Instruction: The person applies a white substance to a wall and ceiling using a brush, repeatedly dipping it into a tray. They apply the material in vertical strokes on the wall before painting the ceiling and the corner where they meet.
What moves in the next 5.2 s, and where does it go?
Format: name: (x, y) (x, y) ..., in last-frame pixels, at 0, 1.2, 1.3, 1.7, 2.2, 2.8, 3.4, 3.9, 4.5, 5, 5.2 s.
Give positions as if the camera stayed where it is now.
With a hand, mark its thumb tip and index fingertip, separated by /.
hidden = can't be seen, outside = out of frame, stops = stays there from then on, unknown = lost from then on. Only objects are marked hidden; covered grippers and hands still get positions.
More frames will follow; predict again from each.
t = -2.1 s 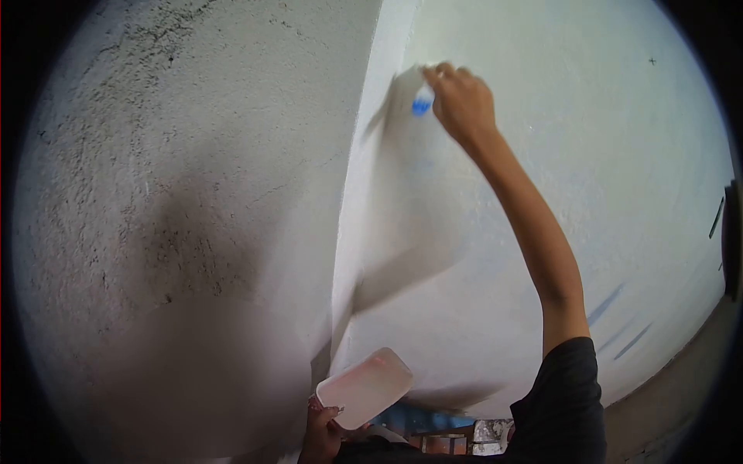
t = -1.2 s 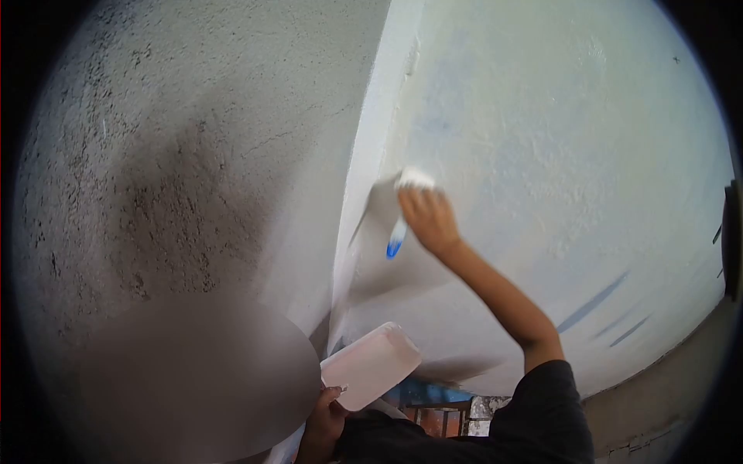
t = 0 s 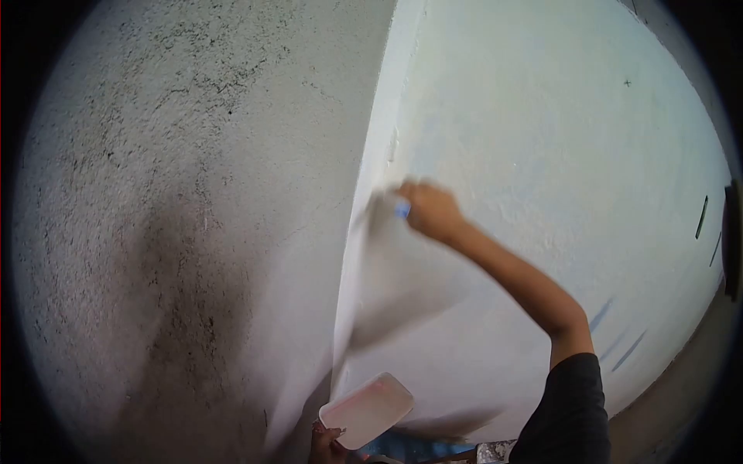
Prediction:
paintbrush with blue-tipped handle: (403, 202) (407, 138) (389, 210) (373, 242) (373, 328) (429, 411) (487, 427) (506, 444) (445, 440) (416, 444) (404, 436)
pinkish-white rectangular paint tray: (367, 411) (371, 411) (369, 411) (364, 414) (362, 418) (365, 431) (423, 445) (446, 460) (386, 448) (371, 456) (369, 457)
left hand: (335, 432)/(339, 423) (339, 420)/(343, 413) (341, 428)/(342, 421) (337, 438)/(341, 418) (338, 440)/(336, 419) (340, 448)/(337, 427) (402, 462)/(390, 437) outside/(415, 456) (364, 458)/(359, 439) outside/(347, 449) outside/(343, 452)
right hand: (404, 207)/(396, 193) (421, 131)/(412, 121) (400, 205)/(392, 190) (386, 244)/(375, 238) (379, 328)/(373, 317) (408, 412)/(410, 403) (471, 428)/(474, 421) (501, 440)/(499, 439) (441, 438)/(441, 438) (415, 439)/(414, 441) (400, 432)/(400, 433)

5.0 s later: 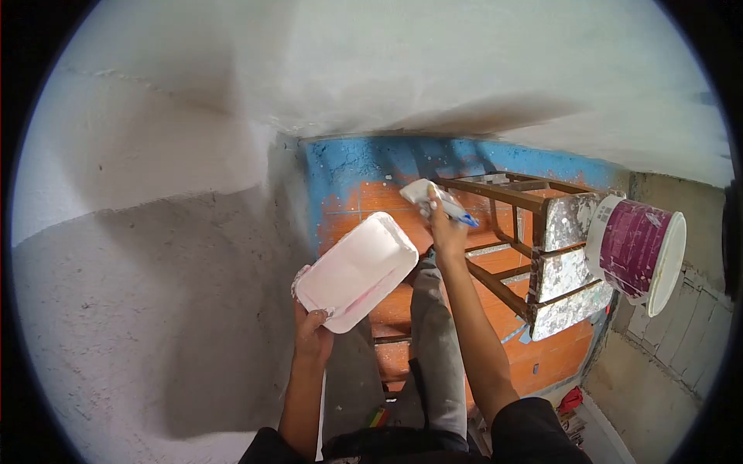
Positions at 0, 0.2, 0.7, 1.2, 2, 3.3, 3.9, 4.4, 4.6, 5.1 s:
paintbrush with blue-tipped handle: (437, 201) (412, 177) (392, 157) (389, 142) (405, 125) (403, 128) (396, 145) (442, 108) (426, 112) (385, 150)
pinkish-white rectangular paint tray: (356, 271) (357, 267) (346, 262) (338, 266) (336, 276) stops
left hand: (325, 318)/(312, 271) (327, 313)/(314, 270) (317, 299)/(310, 271) (310, 305)/(303, 277) (306, 315)/(303, 288) (306, 321)/(301, 291) (312, 318)/(307, 289) (304, 326)/(301, 285) (305, 322)/(300, 284) (303, 319)/(299, 290)
right hand: (430, 193)/(431, 192) (403, 174)/(404, 172) (399, 153)/(387, 149) (386, 144)/(384, 144) (398, 143)/(397, 135) (400, 145)/(394, 141) (398, 151)/(391, 156) (444, 138)/(429, 138) (425, 140)/(418, 135) (386, 155)/(379, 160)

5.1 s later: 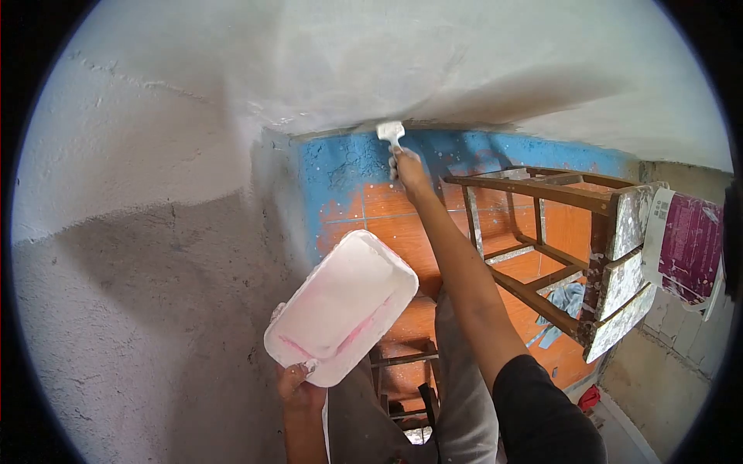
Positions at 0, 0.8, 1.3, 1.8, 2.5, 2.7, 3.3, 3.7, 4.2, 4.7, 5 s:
paintbrush with blue-tipped handle: (394, 139) (402, 107) (382, 132) (414, 80) (378, 137) (378, 130) (388, 114) (369, 136) (360, 62) (362, 148) (336, 135)
pinkish-white rectangular paint tray: (341, 307) (324, 308) (328, 312) (329, 321) (331, 316) (331, 317) (324, 320) (323, 322) (318, 323) (326, 318) (326, 317)
left hand: (299, 369)/(293, 326) (284, 369)/(278, 326) (291, 369)/(288, 333) (289, 381)/(283, 335) (291, 377)/(292, 342) (290, 379)/(289, 342) (286, 379)/(281, 339) (286, 381)/(282, 345) (279, 387)/(274, 341) (287, 382)/(283, 343) (291, 378)/(283, 343)
right hand: (395, 145)/(386, 152) (398, 133)/(390, 137) (383, 134)/(375, 147) (406, 118)/(392, 123) (378, 145)/(371, 154) (378, 137)/(372, 148) (381, 139)/(376, 148) (367, 146)/(361, 158) (360, 122)/(353, 135) (362, 164)/(361, 171) (334, 143)/(328, 155)

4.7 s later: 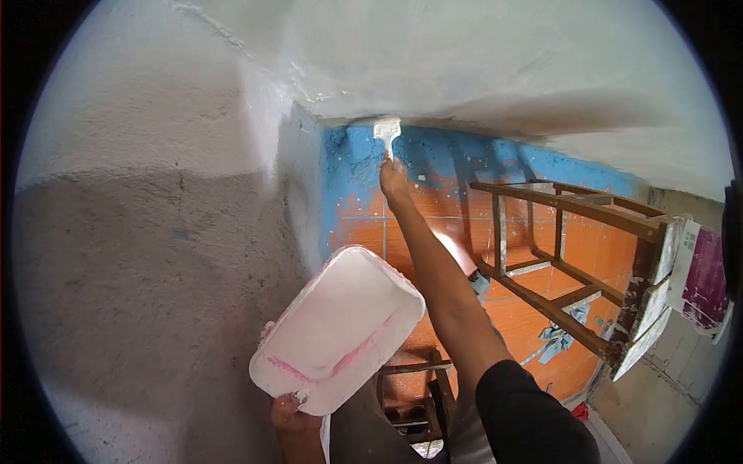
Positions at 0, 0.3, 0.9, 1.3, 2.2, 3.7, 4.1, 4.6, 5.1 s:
paintbrush with blue-tipped handle: (388, 138) (364, 118) (485, 146) (555, 282) (590, 263) (468, 127) (526, 106) (450, 145) (526, 114)
pinkish-white rectangular paint tray: (338, 328) (338, 327) (359, 319) (459, 273) (499, 264) (416, 276) (414, 286) (404, 283) (398, 299)
left hand: (288, 403)/(282, 353) (293, 400)/(284, 353) (311, 396)/(293, 331) (417, 344)/(388, 264) (472, 316)/(442, 246) (380, 322)/(365, 282) (375, 336)/(359, 291) (361, 334)/(351, 297) (338, 360)/(337, 315)
right hand: (386, 156)/(383, 164) (361, 127)/(352, 139) (519, 236)/(499, 202) (586, 302)/(580, 284) (623, 271)/(604, 266) (469, 136)/(459, 143) (520, 140)/(505, 135) (449, 150)/(442, 157) (524, 140)/(508, 143)

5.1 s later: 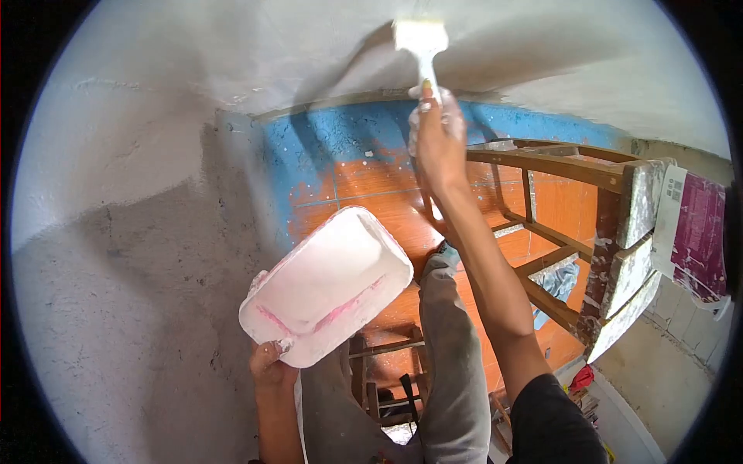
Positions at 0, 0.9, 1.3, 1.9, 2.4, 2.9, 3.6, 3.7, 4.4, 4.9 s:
paintbrush with blue-tipped handle: (425, 60) (427, 76) (487, 33) (461, 55) (438, 67) outside (424, 65) (444, 28) (410, 104) (482, 24)
pinkish-white rectangular paint tray: (326, 287) (339, 286) (340, 274) (356, 275) (350, 269) (329, 293) (307, 303) (305, 305) (313, 284) (313, 291)
left hand: (268, 354)/(269, 308) (282, 358)/(281, 302) (290, 349)/(277, 281) (305, 350)/(291, 278) (295, 348)/(281, 271) (272, 369)/(269, 291) (254, 379)/(254, 307) (252, 382)/(251, 306) (264, 353)/(263, 300) (260, 359)/(261, 301)
right hand: (427, 91)/(411, 98) (432, 88)/(420, 101) (483, 72)/(465, 81) (473, 86)/(453, 100) (441, 99)/(430, 104) (518, 43)/(490, 62) (426, 85)/(415, 101) (452, 56)/(435, 79) (415, 115)/(408, 128) (480, 68)/(458, 87)

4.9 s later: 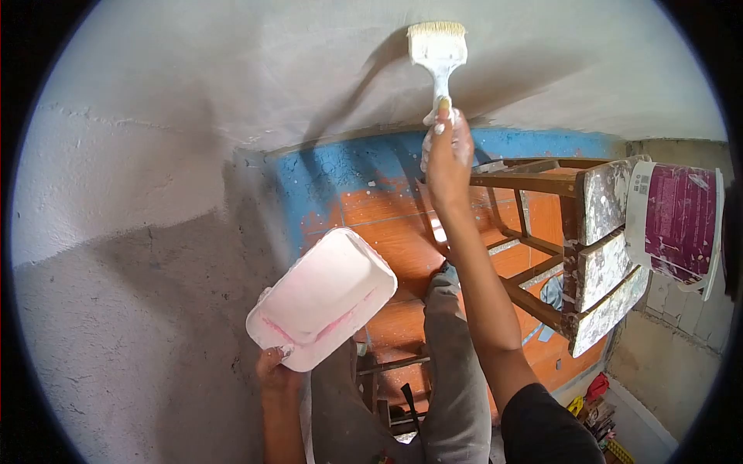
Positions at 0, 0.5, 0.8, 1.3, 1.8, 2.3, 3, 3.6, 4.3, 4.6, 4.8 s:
paintbrush with blue-tipped handle: (441, 72) (399, 136) (402, 124) (413, 116) (436, 161) (445, 257) (469, 241) (492, 224) (409, 146) (403, 132) (414, 122)
pinkish-white rectangular paint tray: (322, 299) (323, 292) (329, 292) (331, 287) (350, 258) (379, 259) (385, 264) (392, 258) (353, 253) (350, 255) (351, 259)
left hand: (277, 353)/(278, 309) (281, 345)/(283, 309) (287, 347)/(288, 310) (289, 342)/(287, 303) (314, 305)/(302, 261) (344, 307)/(323, 247) (348, 308)/(331, 253) (358, 299)/(343, 249) (318, 296)/(309, 261) (314, 294)/(310, 264) (314, 297)/(310, 267)
right hand: (441, 111)/(427, 128) (400, 148)/(395, 160) (405, 133)/(399, 148) (410, 138)/(405, 149) (452, 183)/(446, 175) (464, 259)/(466, 250) (498, 240)/(493, 237) (527, 226)/(513, 223) (414, 155)/(407, 157) (403, 135)/(398, 143) (416, 129)/(409, 135)

